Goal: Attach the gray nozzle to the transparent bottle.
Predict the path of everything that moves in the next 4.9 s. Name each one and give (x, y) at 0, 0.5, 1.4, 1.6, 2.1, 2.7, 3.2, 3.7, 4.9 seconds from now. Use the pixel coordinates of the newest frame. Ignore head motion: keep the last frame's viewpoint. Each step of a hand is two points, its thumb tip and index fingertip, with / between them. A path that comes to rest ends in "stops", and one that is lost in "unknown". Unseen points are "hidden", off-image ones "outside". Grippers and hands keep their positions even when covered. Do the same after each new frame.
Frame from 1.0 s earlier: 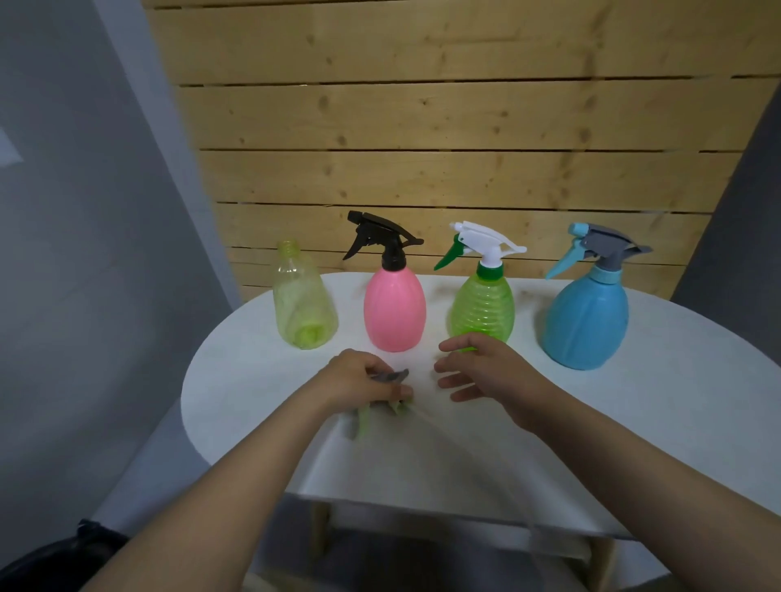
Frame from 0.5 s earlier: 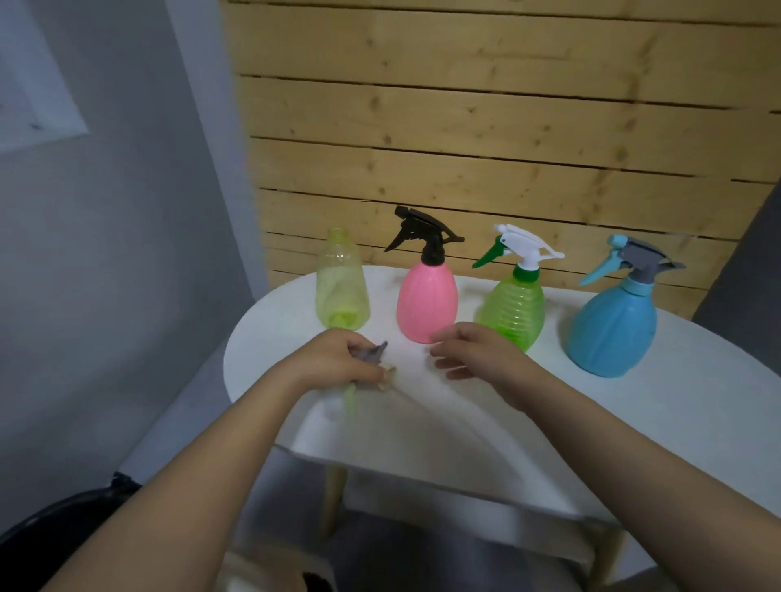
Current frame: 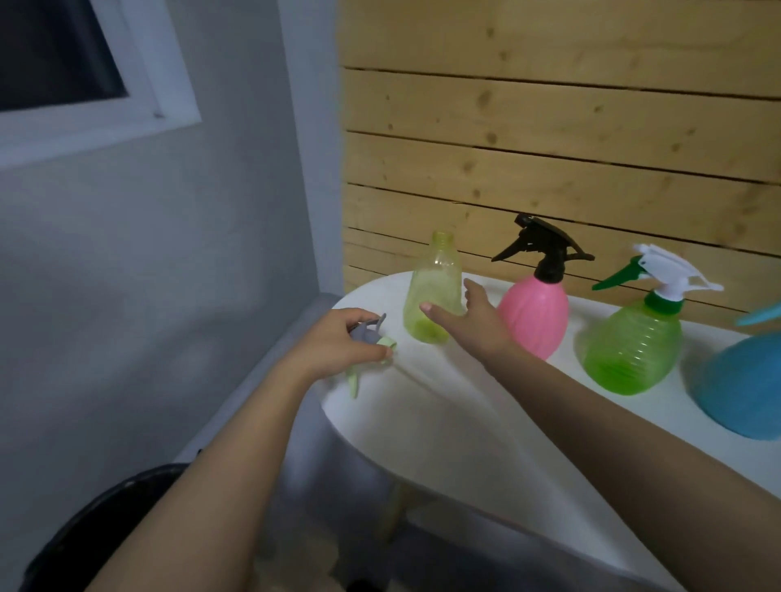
gray spray nozzle with light green trigger: (367, 337) (382, 346) (497, 323) (488, 319) (492, 318) (580, 367) (596, 392) (570, 395) (536, 377)
transparent yellow-green bottle: (434, 293) (448, 301) outside outside outside (753, 474) (754, 486) (729, 479) (685, 413)
left hand: (391, 352)/(386, 325) (408, 364)/(402, 342) (526, 316)/(511, 313) (519, 312)/(502, 309) (522, 312)/(505, 301) (640, 395)/(605, 349) (649, 427)/(652, 401) (615, 421)/(621, 402) (587, 390)/(577, 368)
right hand: (422, 301)/(465, 276) (429, 309)/(455, 277) outside outside outside (745, 491)/(726, 422) (741, 502)/(702, 430) (747, 469)/(693, 411) outside/(729, 380)

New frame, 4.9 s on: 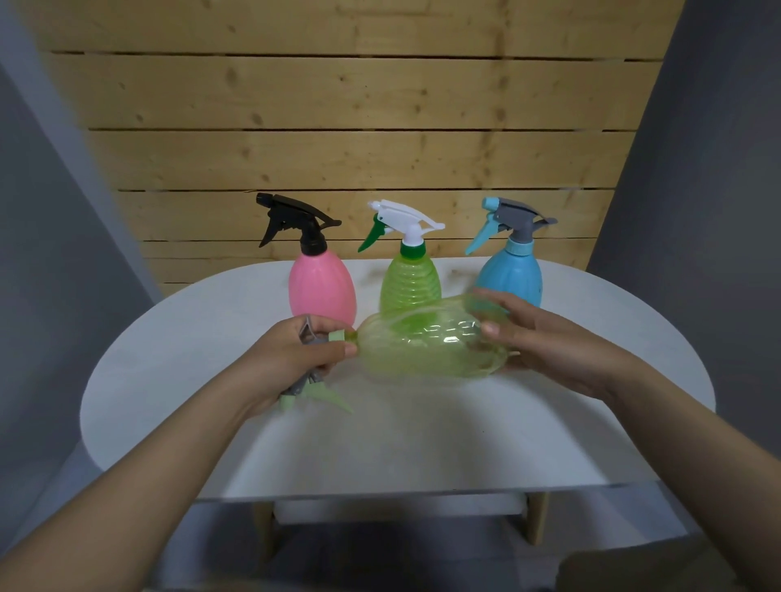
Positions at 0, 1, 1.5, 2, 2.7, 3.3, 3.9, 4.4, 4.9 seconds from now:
gray spray nozzle with light green trigger: (311, 348) (309, 349) (311, 347) (304, 343) (303, 342) (236, 185) (142, 203) (197, 195) (192, 199)
transparent yellow-green bottle: (430, 339) (431, 350) (434, 345) (425, 334) (429, 338) (358, 277) (209, 307) (236, 287) (235, 289)
left hand: (354, 346)/(351, 328) (353, 355)/(351, 332) (357, 353)/(352, 331) (351, 346)/(335, 335) (348, 349)/(339, 329) (317, 285)/(325, 255) (232, 309)/(199, 280) (253, 296)/(215, 261) (248, 291)/(193, 252)
right hand: (483, 327)/(460, 301) (470, 326)/(453, 319) (484, 313)/(454, 323) (472, 335)/(461, 292) (473, 325)/(458, 333) (397, 312)/(394, 292) (302, 346)/(317, 316) (327, 336)/(332, 318) (342, 313)/(343, 297)

